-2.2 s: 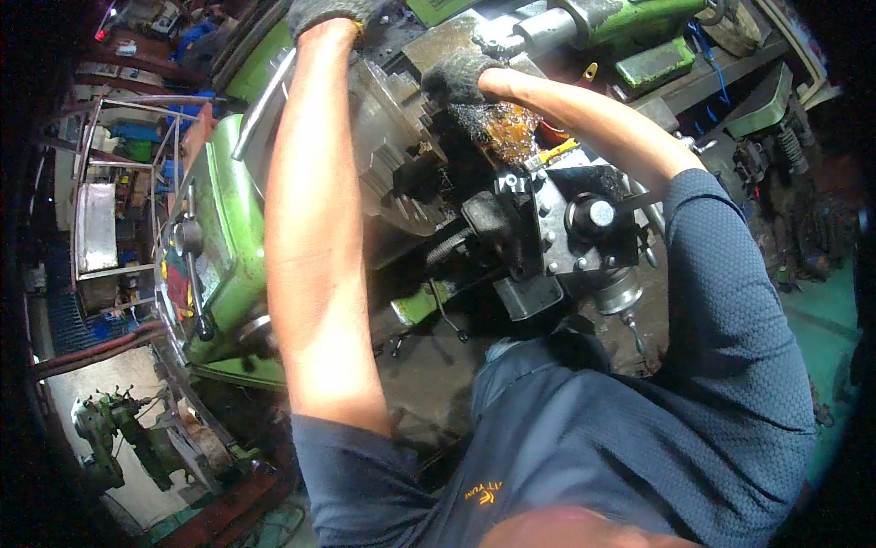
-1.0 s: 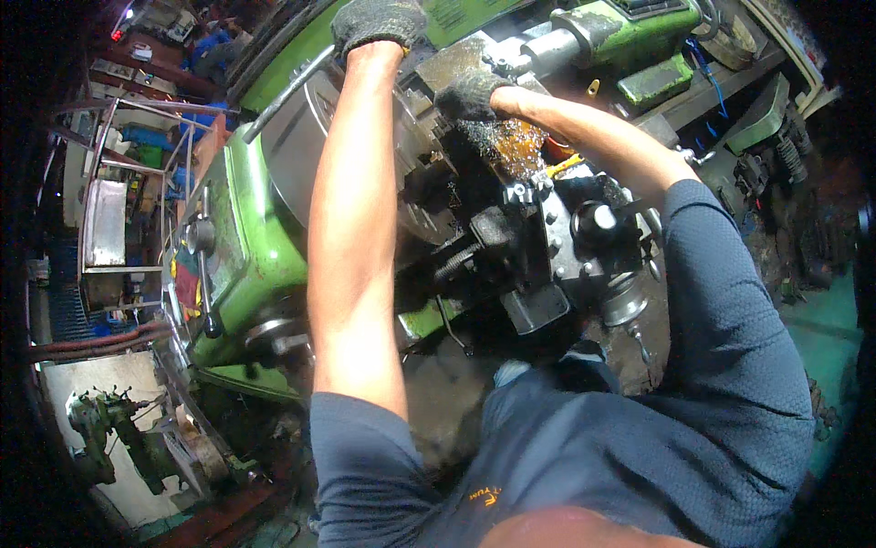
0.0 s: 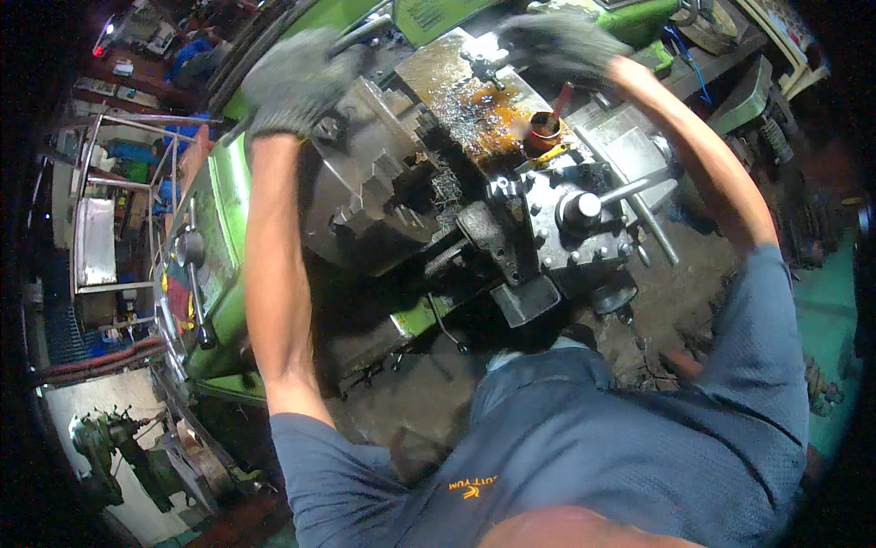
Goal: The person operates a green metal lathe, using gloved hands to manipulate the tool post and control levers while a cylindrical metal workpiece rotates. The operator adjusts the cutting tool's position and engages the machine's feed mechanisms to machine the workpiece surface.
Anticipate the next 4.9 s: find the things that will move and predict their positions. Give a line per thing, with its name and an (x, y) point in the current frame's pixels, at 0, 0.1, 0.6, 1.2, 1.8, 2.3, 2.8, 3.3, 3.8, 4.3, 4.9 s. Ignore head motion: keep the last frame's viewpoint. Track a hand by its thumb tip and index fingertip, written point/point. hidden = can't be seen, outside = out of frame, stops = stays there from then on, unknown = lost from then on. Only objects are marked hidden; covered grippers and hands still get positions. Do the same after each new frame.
steel T-handle chuck key: (322, 58) (300, 75) (317, 86) (344, 129) (333, 135) (329, 112) (317, 81) (307, 76) (327, 49) (372, 32) outside
steel extension pipe: (628, 190) (628, 190) (626, 169) (569, 98) (541, 69) (529, 56) (487, 63) (438, 77) (490, 85) (499, 92) (563, 83)
large round steel lathe chuck: (359, 178) (359, 178) (359, 178) (359, 178) (359, 178) (359, 178) (359, 178) (359, 178) (336, 158) (320, 163) (327, 170)
left hand: (357, 50)/(338, 45) (316, 79)/(299, 80) (323, 98)/(313, 96) (358, 131)/(331, 134) (344, 131)/(334, 126) (341, 105)/(337, 101) (345, 84)/(344, 79) (340, 83)/(338, 73) (336, 122)/(288, 115) (322, 150)/(273, 141) (314, 172)/(287, 154)
right hand: (516, 56)/(501, 32) (618, 75)/(614, 60) (654, 205)/(658, 215) (623, 115)/(623, 107) (602, 62)/(595, 40) (596, 48)/(590, 33) (613, 74)/(629, 73) (572, 70)/(589, 68) (592, 74)/(620, 87) (596, 89)/(634, 105) (641, 89)/(679, 116)

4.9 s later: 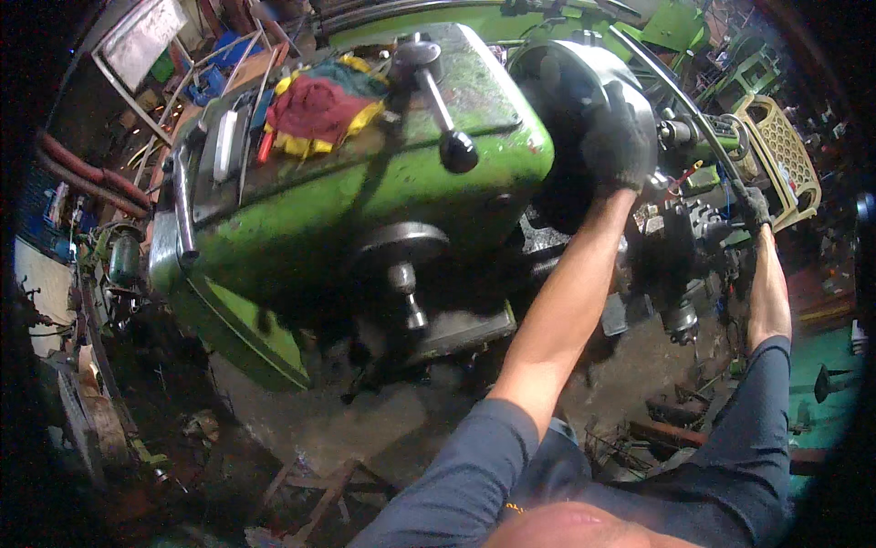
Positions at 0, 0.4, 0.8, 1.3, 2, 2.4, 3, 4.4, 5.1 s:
steel T-handle chuck key: (638, 49) (642, 53) (634, 79) (603, 59) (641, 204) (508, 367) (379, 336) (417, 334) (417, 334)
steel extension pipe: (723, 156) (712, 178) (686, 182) (689, 206) (669, 351) (630, 334) (568, 333) (685, 273) (682, 279)
large round steel lathe chuck: (582, 116) (580, 110) (606, 135) stops
thin bent control lever with knob: (516, 338) (516, 338) (516, 338) (516, 338) (516, 338) (516, 338) (516, 338) (513, 322) (495, 321)
left hand: (629, 108)/(614, 82) (626, 102)/(611, 76) (648, 80)/(662, 46) (612, 77)/(608, 69) (643, 205)/(641, 204) (523, 367)/(509, 369) (381, 332)/(365, 313) (532, 341)/(510, 332) (515, 339)/(501, 325)
right hand: (733, 179)/(742, 202) (715, 216)/(715, 225) (701, 233)/(707, 245) (723, 280)/(725, 279) (708, 372)/(707, 368) (671, 353)/(671, 346) (605, 352)/(613, 345) (701, 281)/(698, 298) (715, 301)/(701, 309)

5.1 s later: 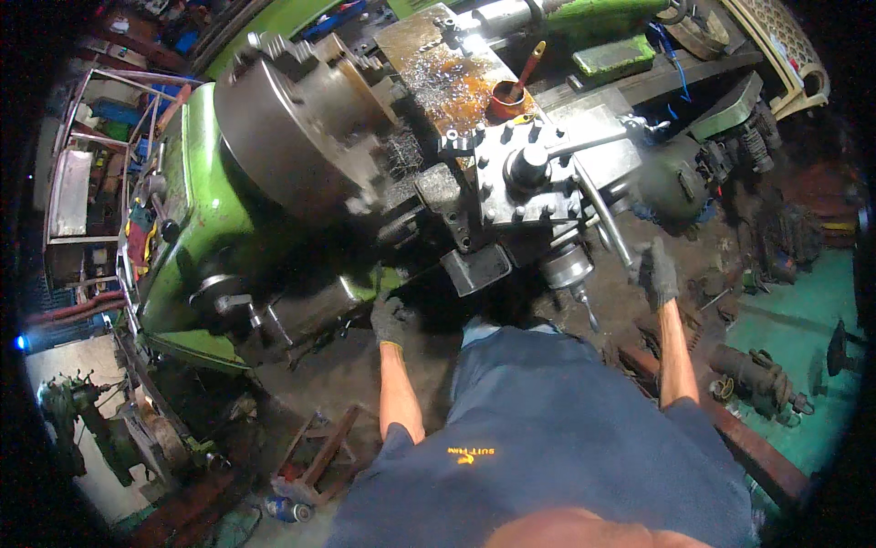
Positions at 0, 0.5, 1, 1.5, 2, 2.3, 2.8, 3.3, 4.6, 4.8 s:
red-handled oil brush: (527, 70) (527, 70) (527, 70) (527, 70) (527, 70) (527, 70) (517, 64) (525, 64) (456, 24) (463, 28)
left hand: (394, 301)/(386, 287) (426, 378)/(422, 375) (423, 346)/(420, 343) (430, 348)/(426, 341) (423, 349)/(419, 346) (438, 265)/(431, 251) (544, 164)/(506, 148) (545, 163)/(500, 146) (550, 169)/(509, 157) (554, 167)/(513, 157)
right hand: (655, 240)/(636, 249) (613, 326)/(609, 335) (604, 329)/(604, 333) (601, 332)/(601, 339) (640, 305)/(639, 306) (679, 152)/(678, 146) (504, 76)/(504, 74) (521, 79)/(508, 73) (444, 22)/(450, 23) (460, 24)/(461, 18)

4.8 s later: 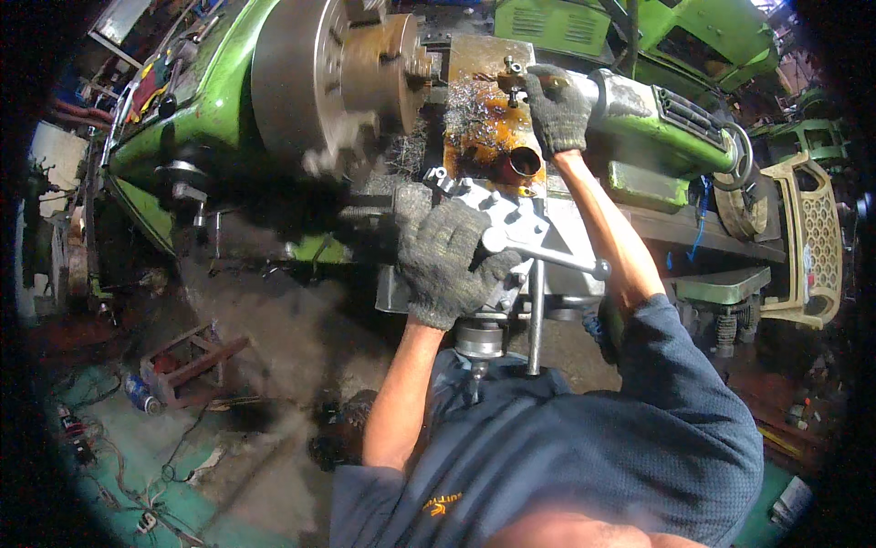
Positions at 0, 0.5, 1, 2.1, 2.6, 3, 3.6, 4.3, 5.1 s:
red-handled oil brush: (527, 82) (490, 80) (481, 77) (533, 110) (554, 151) (545, 181) (530, 180) stops
green lathe tailstock: (660, 126) (660, 126) (660, 126) (660, 126) (660, 126) (660, 126) (616, 144) (652, 153) (642, 150)
left hand: (516, 257)/(486, 227) (516, 260)/(487, 230) (519, 259)/(487, 226) (516, 251)/(487, 219) (513, 251)/(485, 219) (494, 257)/(485, 218) (467, 253)/(440, 230) (502, 277)/(483, 262) (511, 264)/(499, 244)
right hand: (529, 77)/(534, 71) (491, 80)/(489, 73) (487, 76)/(485, 71) (538, 97)/(538, 97) (554, 141)/(556, 139) (565, 183)/(569, 148) (665, 193)/(666, 196) (676, 208)/(676, 212) (675, 212)/(675, 216)

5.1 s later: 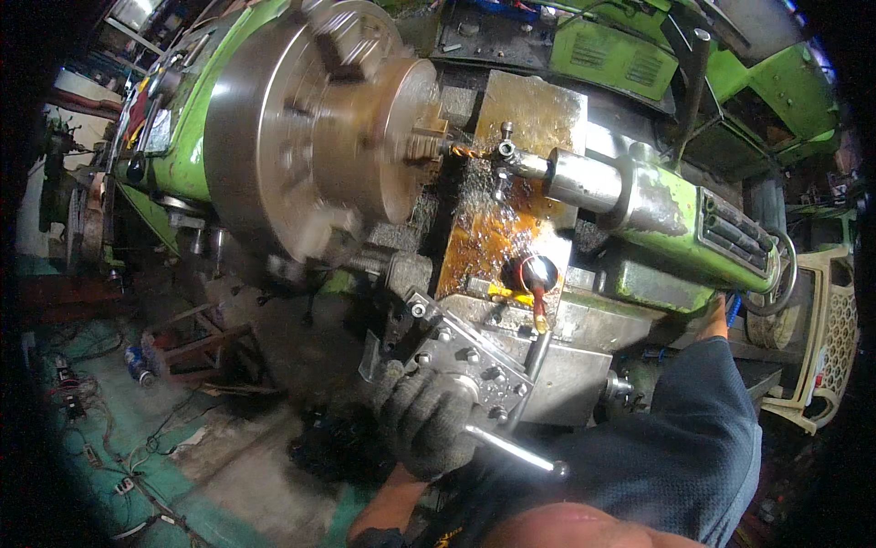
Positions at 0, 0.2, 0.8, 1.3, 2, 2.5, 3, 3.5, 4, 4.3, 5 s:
green lathe tailstock: (684, 230) (686, 228) (673, 224) (687, 202) (684, 233) stops
left hand: (479, 412)/(467, 398) (478, 416)/(465, 398) (473, 410)/(464, 394) (461, 400)/(459, 379) (471, 390)/(464, 370) (469, 416)/(460, 392) (322, 347)/(317, 329) (313, 378)/(312, 374) (327, 357)/(327, 348) (330, 363)/(330, 358) (331, 363)/(333, 360)
right hand: (701, 305)/(701, 307) (700, 304)/(700, 307) (696, 293)/(696, 295) (703, 282)/(705, 280) (596, 353)/(611, 333) (594, 348)/(610, 330) (605, 349)/(615, 340) stops

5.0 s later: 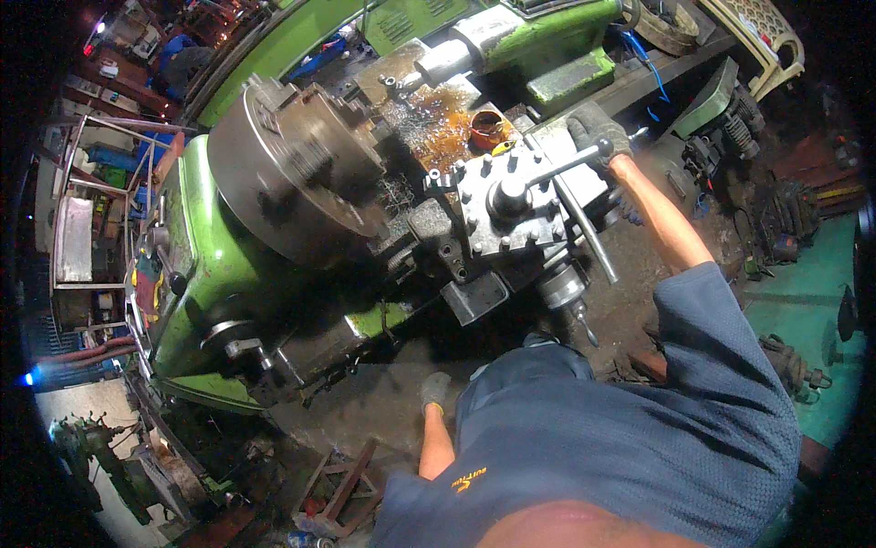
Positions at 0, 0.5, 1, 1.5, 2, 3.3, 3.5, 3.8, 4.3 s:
left hand: (447, 376)/(447, 375) (450, 380)/(449, 379) (448, 376)/(449, 376) (449, 376)/(450, 376) (441, 371)/(442, 369) (390, 325)/(391, 330) stops

